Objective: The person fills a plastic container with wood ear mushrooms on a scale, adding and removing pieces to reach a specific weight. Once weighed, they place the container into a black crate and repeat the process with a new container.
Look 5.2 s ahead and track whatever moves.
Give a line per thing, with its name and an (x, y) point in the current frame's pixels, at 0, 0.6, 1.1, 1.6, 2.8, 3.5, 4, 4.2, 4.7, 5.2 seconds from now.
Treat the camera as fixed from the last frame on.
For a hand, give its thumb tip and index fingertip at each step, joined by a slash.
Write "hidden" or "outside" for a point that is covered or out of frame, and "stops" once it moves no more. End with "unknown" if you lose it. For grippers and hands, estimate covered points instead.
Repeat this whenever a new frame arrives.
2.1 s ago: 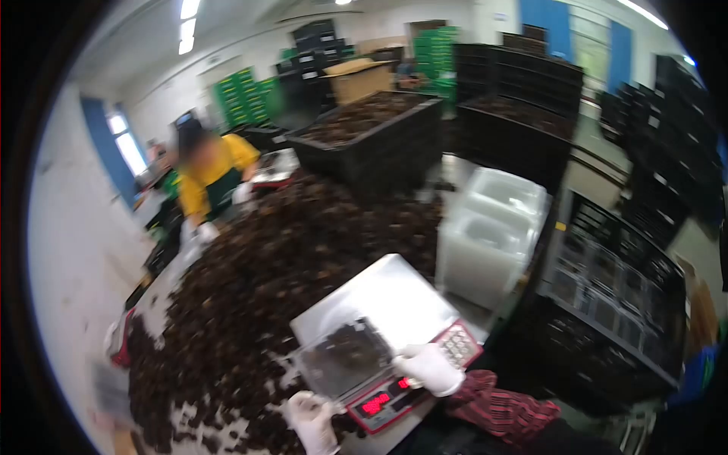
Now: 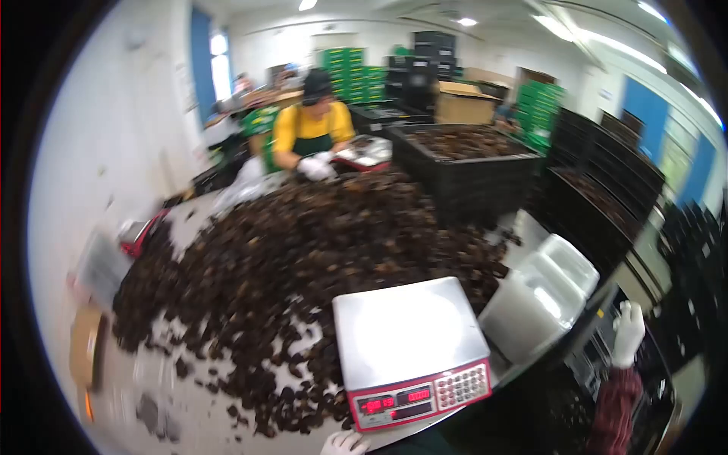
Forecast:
wood ear mushroom piece: hidden hidden hidden hidden (250, 243) (210, 443) hidden hidden hidden hidden
left hand: (362, 452)/(367, 443) (357, 451)/(361, 442) (291, 286)/(297, 271) (297, 317)/(298, 315) (251, 251)/(249, 239) (209, 440)/(210, 435) (246, 388)/(243, 369) (297, 351)/(293, 328) (277, 373)/(273, 365) (213, 451)/(209, 442)
right hand: (622, 308)/(620, 308) (526, 299)/(540, 309) (526, 301)/(541, 311) (519, 299)/(537, 308) (520, 299)/(537, 307) (529, 300)/(544, 310) (526, 300)/(541, 309) stops

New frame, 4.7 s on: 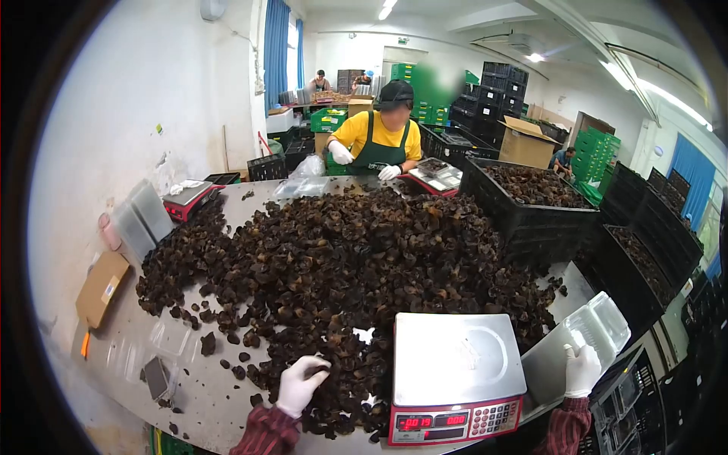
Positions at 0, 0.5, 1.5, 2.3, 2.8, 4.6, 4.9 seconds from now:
left hand: (325, 376)/(323, 367) (221, 434)/(220, 424) (262, 425)/(247, 409) (373, 386)/(371, 360) (312, 321)/(307, 315) (229, 429)/(229, 423) (301, 320)/(294, 299)

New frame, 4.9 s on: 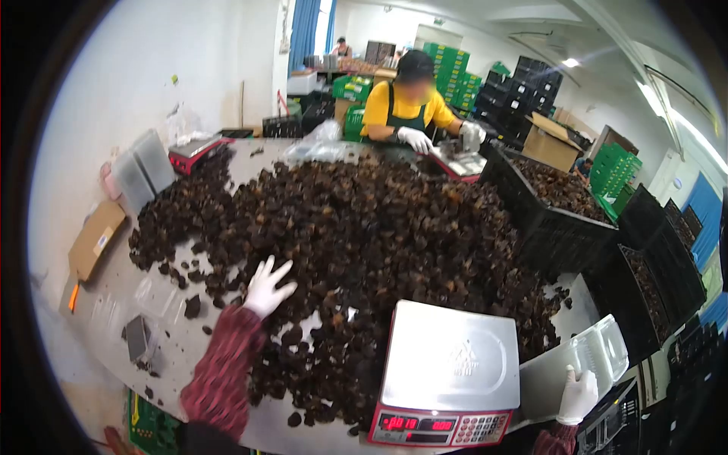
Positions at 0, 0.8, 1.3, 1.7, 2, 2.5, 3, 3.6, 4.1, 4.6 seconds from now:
clear plastic clamshell container: hidden (601, 352) (606, 330) (453, 360) (451, 357) (432, 351) (429, 352) (432, 342) (431, 351) (431, 351)
handful of wood ear mushrooms: hidden hidden hidden (300, 351) (312, 332) (431, 382) (431, 382) (431, 382) hidden hidden
handful of wood ear mushrooms: hidden hidden hidden hidden hidden hidden (321, 312) (451, 366) (426, 371) (426, 371)
left hand: (293, 294)/(289, 269) (339, 375)/(349, 350) (294, 344)/(301, 326) (298, 353)/(303, 341) (320, 334)/(321, 319) (399, 355)/(416, 329) (324, 326)/(318, 317) (439, 386)/(445, 368) (317, 361)/(323, 332) (323, 339)/(325, 333)
right hand: (571, 370)/(579, 381) (581, 375)/(586, 379) (567, 384)/(568, 387) (485, 404)/(507, 384) (482, 396)/(484, 390) (475, 382)/(468, 387) (477, 384)/(478, 381) (466, 379)/(468, 377) (493, 382)/(492, 377) (485, 385)/(486, 380)

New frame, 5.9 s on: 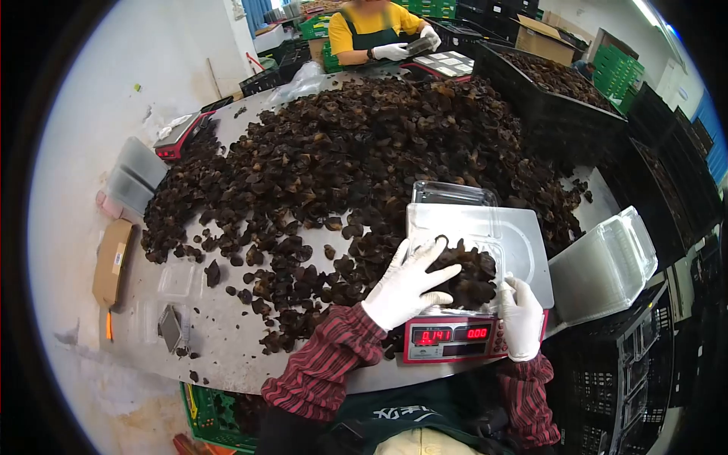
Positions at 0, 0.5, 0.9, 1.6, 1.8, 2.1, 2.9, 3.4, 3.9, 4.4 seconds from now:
clear plastic clamshell container: (454, 250) (454, 250) (454, 250) (454, 250) (454, 250) (454, 250) (453, 255) (454, 267) (442, 279) (602, 329)
handful of wood ear mushrooms: (453, 264) (436, 260) hidden hidden hidden hidden hidden hidden hidden hidden
wood ear mushroom piece: hidden hidden (374, 260) (429, 268) (429, 268) (429, 268) hidden hidden hidden hidden
left hand: (440, 292)/(452, 263) (369, 304)/(378, 288) (370, 262)/(377, 250) (380, 241)/(388, 231) (371, 246)/(377, 235) (353, 270)/(359, 249) (415, 242)/(441, 228) (408, 248)/(415, 221) (409, 303)/(404, 273) (432, 365)/(443, 349)
right hand: (505, 287)/(507, 278) (516, 291)/(517, 285) (517, 294)/(520, 289) (526, 297)/(522, 296) (534, 298)/(527, 312) (534, 298)/(529, 308) (506, 302)/(506, 310) (515, 298)/(498, 316) (497, 305)/(490, 310) (656, 356)/(653, 355)

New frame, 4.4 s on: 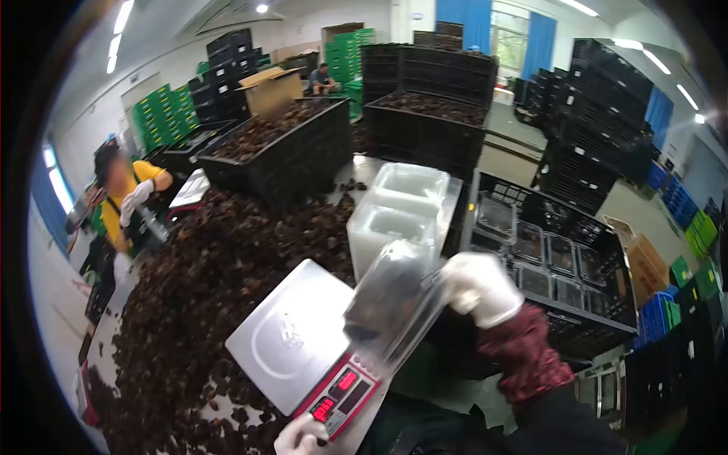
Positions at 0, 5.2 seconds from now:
left hand: (317, 438)/(315, 422) outside
right hand: (475, 261)/(471, 264) (466, 195)/(478, 205)

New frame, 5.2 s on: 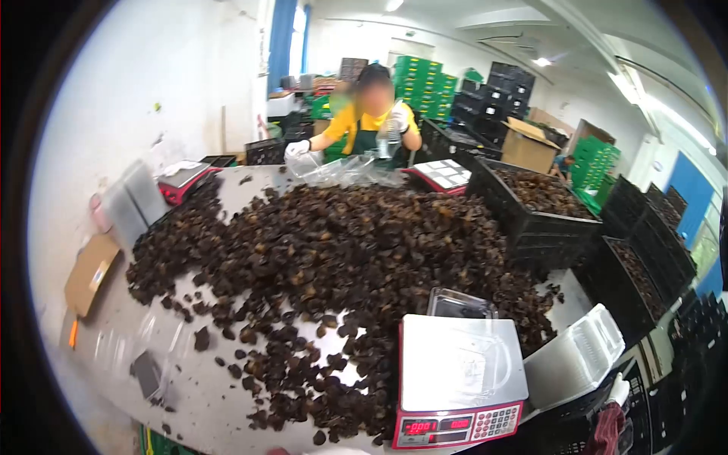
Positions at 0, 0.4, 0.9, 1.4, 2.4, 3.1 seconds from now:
left hand: outside (321, 276)/(322, 256) (348, 328)/(348, 305) (302, 320)/(298, 291) (349, 353)/(356, 345) (345, 309)/(348, 303)

